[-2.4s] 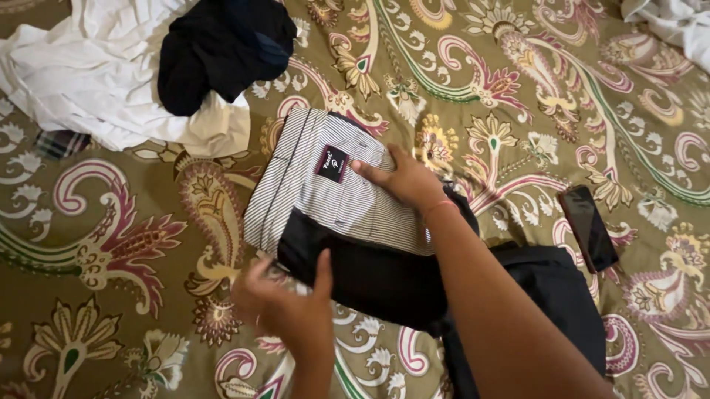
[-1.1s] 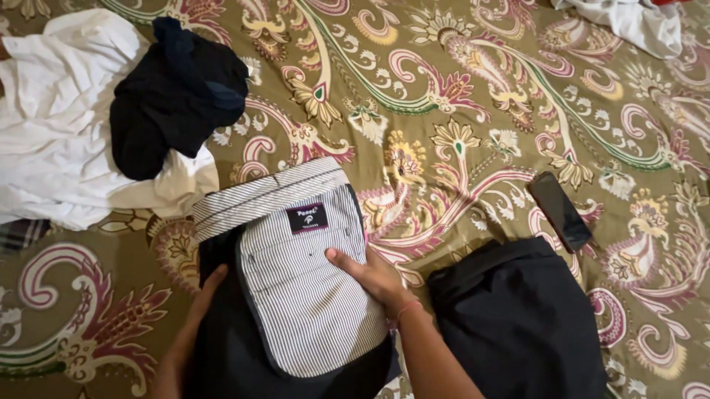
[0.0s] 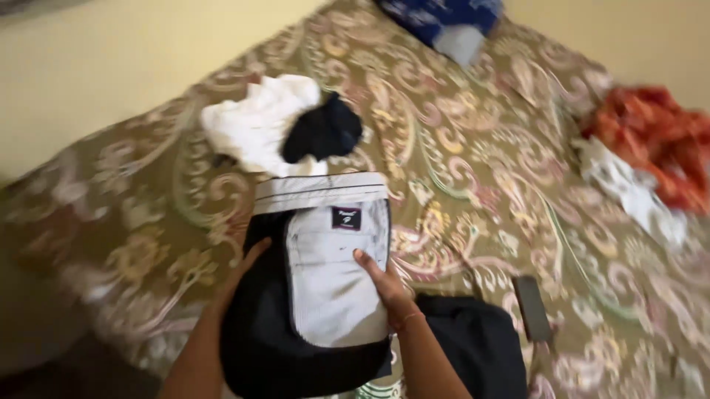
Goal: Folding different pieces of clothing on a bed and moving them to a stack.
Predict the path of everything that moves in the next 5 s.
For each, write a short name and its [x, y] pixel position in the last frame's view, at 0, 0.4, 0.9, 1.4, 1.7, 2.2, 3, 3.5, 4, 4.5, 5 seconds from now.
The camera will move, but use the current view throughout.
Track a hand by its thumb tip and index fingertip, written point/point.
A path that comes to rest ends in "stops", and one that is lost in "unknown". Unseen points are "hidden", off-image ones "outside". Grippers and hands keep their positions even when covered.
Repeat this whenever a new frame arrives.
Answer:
folded black trousers with striped lining: [311, 283] [183, 346] outside hidden hidden hidden hidden hidden hidden hidden hidden
left hand: [269, 237]/[267, 243] [72, 322]/[115, 311] outside unknown
right hand: [356, 256]/[359, 251] [235, 289]/[255, 279] outside unknown

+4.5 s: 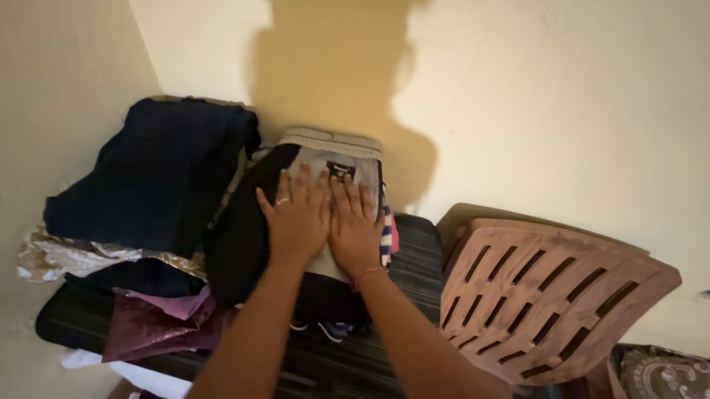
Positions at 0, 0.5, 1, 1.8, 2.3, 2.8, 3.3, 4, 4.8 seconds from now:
left hand: [325, 198]/[322, 169] [323, 199]/[319, 171] [386, 241]/[394, 203] outside outside outside outside outside outside
right hand: [331, 209]/[333, 179] [330, 210]/[333, 181] [396, 230]/[380, 189] outside unknown

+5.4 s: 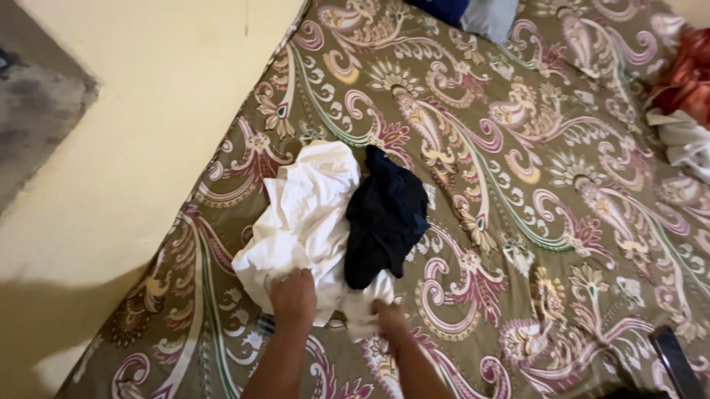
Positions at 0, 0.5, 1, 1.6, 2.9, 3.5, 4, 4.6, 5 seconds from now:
white shirt: [305, 233] [379, 325] outside hidden hidden hidden outside hidden outside
left hand: [308, 289]/[305, 279] outside/[419, 374] outside outside outside unknown
right hand: [375, 306]/[381, 309] [424, 361]/[387, 346] outside outside outside outside outside outside outside

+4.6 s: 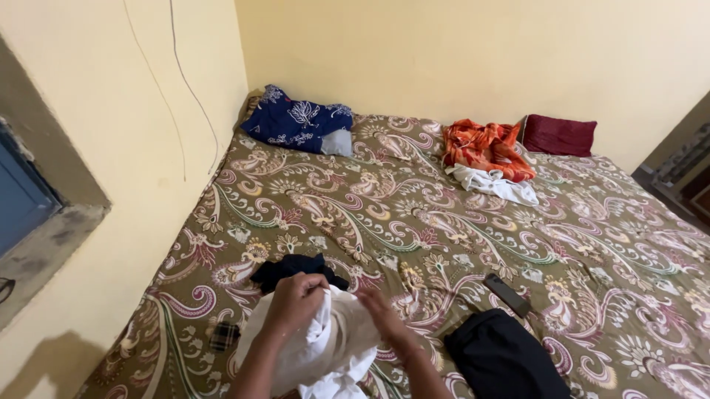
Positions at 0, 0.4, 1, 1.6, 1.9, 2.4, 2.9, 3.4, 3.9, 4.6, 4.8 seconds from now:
white shirt: [322, 344] [317, 318] [368, 328] [331, 300] [313, 290] [351, 325] [345, 313] [322, 274] [326, 274] [329, 308] [329, 313]
left hand: [320, 289]/[324, 287] [216, 276]/[219, 266] [363, 310]/[334, 277] [275, 267]/[293, 277] [252, 260]/[293, 250] [299, 264]/[284, 252] [302, 272]/[309, 270] [245, 202]/[245, 185] [210, 200]/[209, 213] [312, 251]/[314, 254] [332, 268]/[315, 257]
right hand: [366, 300]/[365, 291] [445, 283]/[422, 274] [403, 234]/[374, 222] [388, 265]/[378, 275] [348, 282]/[343, 279] [361, 269]/[355, 267] [379, 261]/[383, 252] [432, 227]/[436, 220] [434, 228]/[439, 239] [358, 244]/[351, 254] [334, 246]/[325, 254]

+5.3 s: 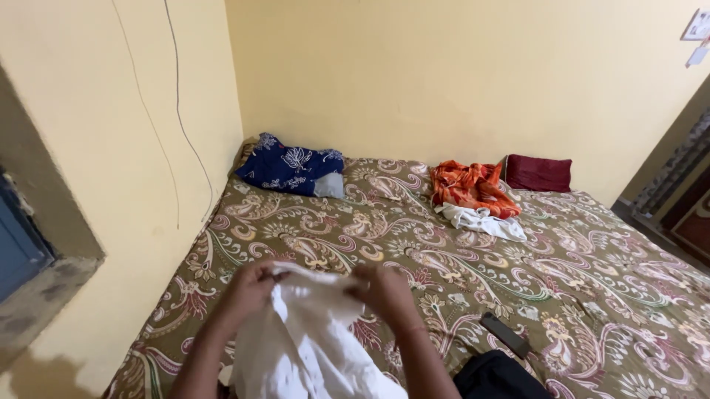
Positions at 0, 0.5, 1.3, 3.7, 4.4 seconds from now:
white shirt: [308, 338] [296, 261] [296, 272] outside outside
left hand: [278, 280]/[287, 270] [261, 171]/[262, 177] [303, 181]/[302, 166] unknown
right hand: [345, 292]/[350, 276] [351, 195]/[362, 189] [308, 168]/[309, 165] [310, 356]/[315, 351] [358, 371]/[357, 377]

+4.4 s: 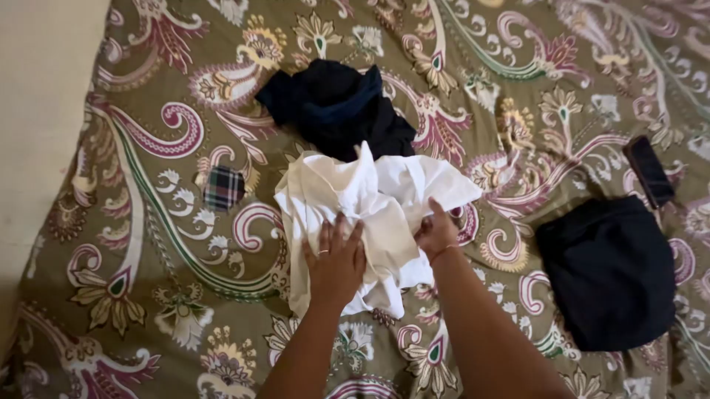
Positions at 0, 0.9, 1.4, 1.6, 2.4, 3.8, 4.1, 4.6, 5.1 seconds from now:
white shirt: [364, 227] [354, 249] [368, 274] [397, 310] outside [507, 265] [521, 259] stops
crumpled black and navy garment: [336, 109] [336, 109] [336, 109] [336, 109] [336, 109] [336, 109] [336, 109] [417, 150] [458, 237]
left hand: [362, 248]/[359, 221] [297, 264]/[300, 275] [306, 286]/[316, 287] [330, 288]/[352, 280] [683, 274]/[673, 272] [454, 250]/[428, 237] [415, 236]/[388, 215] [377, 173]/[326, 169] [379, 239]/[378, 235]
right hand: [430, 201]/[424, 202] [334, 351]/[328, 277] [392, 290]/[381, 269] [456, 328]/[437, 308] outside [536, 304]/[549, 295] [504, 264]/[530, 233] [397, 216]/[410, 172] [422, 276]/[432, 253]

